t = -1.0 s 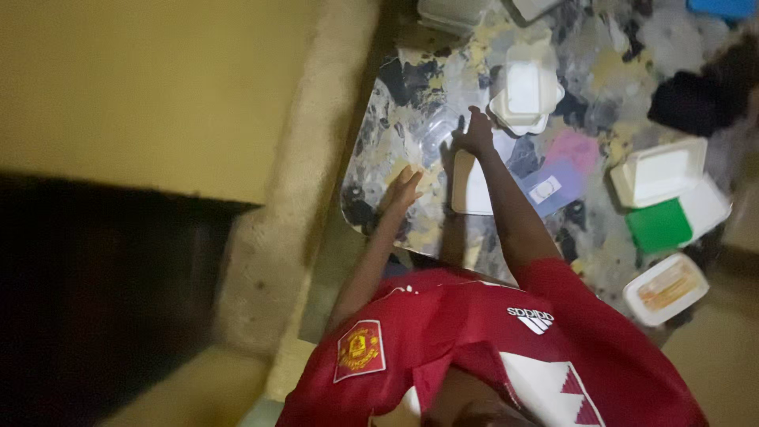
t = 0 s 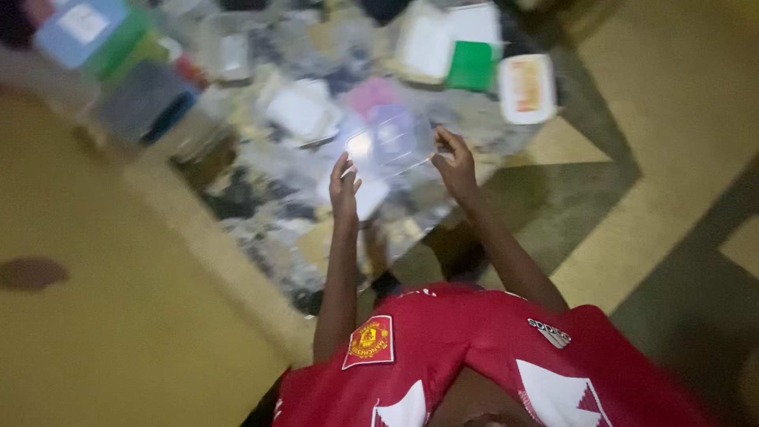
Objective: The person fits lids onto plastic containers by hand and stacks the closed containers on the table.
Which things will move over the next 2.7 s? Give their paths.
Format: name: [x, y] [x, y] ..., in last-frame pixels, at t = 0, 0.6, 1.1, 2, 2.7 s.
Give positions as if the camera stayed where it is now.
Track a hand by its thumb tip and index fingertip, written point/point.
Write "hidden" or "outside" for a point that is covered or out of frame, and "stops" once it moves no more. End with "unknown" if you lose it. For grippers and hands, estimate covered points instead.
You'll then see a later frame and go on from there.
clear plastic container: [389, 144] [644, 116] [704, 12] outside outside
left hand: [350, 169]/[343, 154] [566, 111]/[565, 114] outside outside outside
right hand: [432, 156]/[439, 128] [725, 121]/[706, 107] outside outside outside

